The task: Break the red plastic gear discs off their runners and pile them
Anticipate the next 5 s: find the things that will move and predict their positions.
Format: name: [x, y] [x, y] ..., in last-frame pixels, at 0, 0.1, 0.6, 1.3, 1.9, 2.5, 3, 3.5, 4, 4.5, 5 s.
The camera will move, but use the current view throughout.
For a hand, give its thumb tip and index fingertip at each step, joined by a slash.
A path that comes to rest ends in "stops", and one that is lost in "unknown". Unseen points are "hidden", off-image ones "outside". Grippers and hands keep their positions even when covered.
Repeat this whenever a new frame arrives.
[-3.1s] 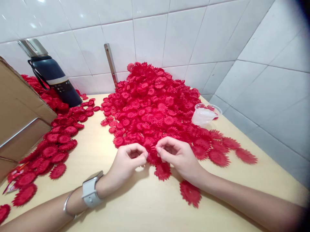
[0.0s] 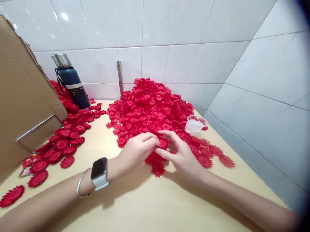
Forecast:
stack of red plastic gear discs: [162, 144] [165, 149] [164, 157] [160, 158] [158, 162] [161, 161] [160, 160] [163, 159] stops
left hand: [154, 144]/[160, 147] [158, 153]/[164, 151] [164, 164]/[166, 151] [163, 163]/[166, 157] [163, 165]/[163, 163] [164, 163]/[166, 159] [164, 164]/[163, 159] [164, 164]/[163, 151] [163, 161]/[165, 154] [162, 160]/[162, 162] [165, 166]/[165, 155]
right hand: [157, 149]/[157, 135] [160, 154]/[158, 140] [162, 166]/[161, 149] [163, 163]/[156, 149] [156, 174]/[156, 148] [164, 163]/[155, 153] [158, 170]/[156, 149] [160, 164]/[156, 147] [164, 161]/[157, 152] [157, 168]/[156, 146] [164, 161]/[157, 154]

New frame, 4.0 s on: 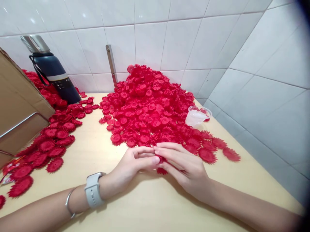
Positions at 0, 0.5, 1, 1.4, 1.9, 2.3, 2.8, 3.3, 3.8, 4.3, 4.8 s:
left hand: [161, 162]/[164, 153] [160, 161]/[160, 163] [163, 168]/[164, 155] [162, 163]/[163, 151] [160, 160]/[162, 165] [165, 169]/[169, 161] [162, 161]/[164, 159] [159, 155]/[166, 150] [158, 155]/[161, 151] [157, 156]/[154, 152] [162, 161]/[164, 157]
right hand: [162, 162]/[154, 152] [155, 169]/[153, 145] [163, 161]/[154, 153] [160, 162]/[154, 151] [153, 178]/[154, 146] [160, 165]/[152, 158] [154, 173]/[154, 141] [163, 161]/[153, 154] [161, 161]/[152, 151] [165, 161]/[154, 149] [159, 166]/[151, 145]

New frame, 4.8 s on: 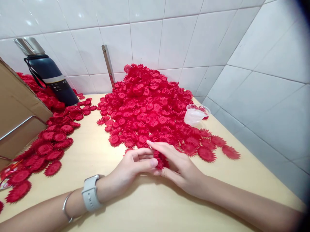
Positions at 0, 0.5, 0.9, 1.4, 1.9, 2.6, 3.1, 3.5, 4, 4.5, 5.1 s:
left hand: [160, 162]/[161, 158] [161, 169]/[163, 164] [161, 168]/[165, 160] [159, 166]/[161, 157] [159, 160]/[162, 152] [156, 155]/[160, 164] [155, 154]/[160, 167] [160, 159]/[166, 161] [160, 162]/[166, 160] [159, 158]/[167, 162] [158, 160]/[161, 166]
right hand: [157, 166]/[149, 146] [153, 179]/[148, 151] [163, 163]/[153, 157] [152, 175]/[152, 147] [160, 162]/[153, 152] [159, 164]/[152, 155] [157, 169]/[154, 158] [158, 167]/[150, 159] [157, 169]/[150, 153] [161, 161]/[154, 163] [156, 172]/[151, 152]

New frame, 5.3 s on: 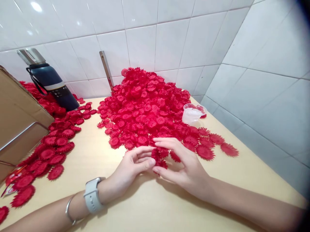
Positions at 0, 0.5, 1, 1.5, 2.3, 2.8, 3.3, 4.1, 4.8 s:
stack of red plastic gear discs: [159, 156] [156, 157] [157, 159] [156, 159] [152, 159] [151, 158] [151, 152] [153, 160] [152, 157]
left hand: [158, 162]/[158, 150] [158, 166]/[157, 149] [159, 167]/[158, 150] [159, 166]/[158, 150] [152, 163]/[153, 151] [150, 162]/[143, 164] [146, 159]/[141, 162] [152, 168]/[151, 170] [148, 160]/[149, 158]
right hand: [158, 164]/[155, 148] [156, 157]/[158, 162] [156, 157]/[159, 162] [156, 158]/[157, 163] [154, 156]/[160, 164] [159, 154]/[159, 162] [163, 146]/[164, 154] [157, 161]/[160, 164] [157, 159]/[164, 162]

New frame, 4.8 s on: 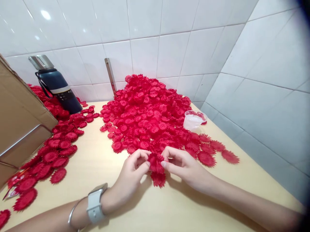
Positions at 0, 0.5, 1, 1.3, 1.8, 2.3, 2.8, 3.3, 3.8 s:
stack of red plastic gear discs: [155, 162] [153, 167] [157, 166] [156, 168] [155, 167] [153, 168] [152, 165] [147, 167] [142, 163]
thin stack of red plastic gear discs: hidden hidden hidden hidden hidden [169, 167] [170, 154] [163, 160] [161, 164]
red plastic gear disc: [158, 179] [158, 179] [158, 179] [156, 201] [158, 204] stops
left hand: [152, 165]/[152, 163] [157, 169]/[155, 179] [156, 168]/[158, 178] [159, 167]/[165, 179] [159, 168]/[162, 179] [161, 173]/[168, 184] [157, 168]/[163, 175] [158, 158]/[158, 166] [158, 165]/[158, 170]
right hand: [160, 164]/[168, 168] [159, 172]/[167, 176] [161, 167]/[168, 175] [160, 165]/[161, 176] [160, 169]/[164, 172] [161, 171]/[163, 186] [165, 152]/[166, 163] [169, 161]/[151, 151] [162, 166]/[160, 167]

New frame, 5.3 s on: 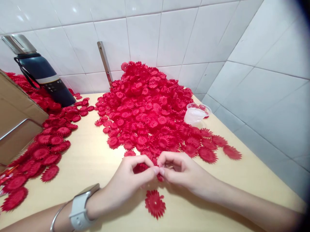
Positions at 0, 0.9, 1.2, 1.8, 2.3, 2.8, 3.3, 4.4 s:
stack of red plastic gear discs: [140, 168] [138, 163] [141, 166] [140, 166] [141, 171] [140, 170] [132, 156] [135, 161]
thin stack of red plastic gear discs: [159, 171] [157, 162] [159, 165] [159, 164] [156, 163] [157, 161] [154, 162] [158, 166]
left hand: [157, 170]/[157, 178] [157, 161]/[157, 162] [160, 167]/[160, 172] [161, 166]/[165, 171] [154, 159]/[151, 172] [154, 158]/[150, 171] [151, 154]/[149, 156] [156, 161]/[153, 163]
right hand: [156, 171]/[162, 174] [163, 161]/[167, 163] [160, 172]/[164, 175] [160, 158]/[167, 169] [158, 168]/[163, 168] [161, 155]/[169, 159] [161, 156]/[173, 176] [159, 162]/[174, 181]

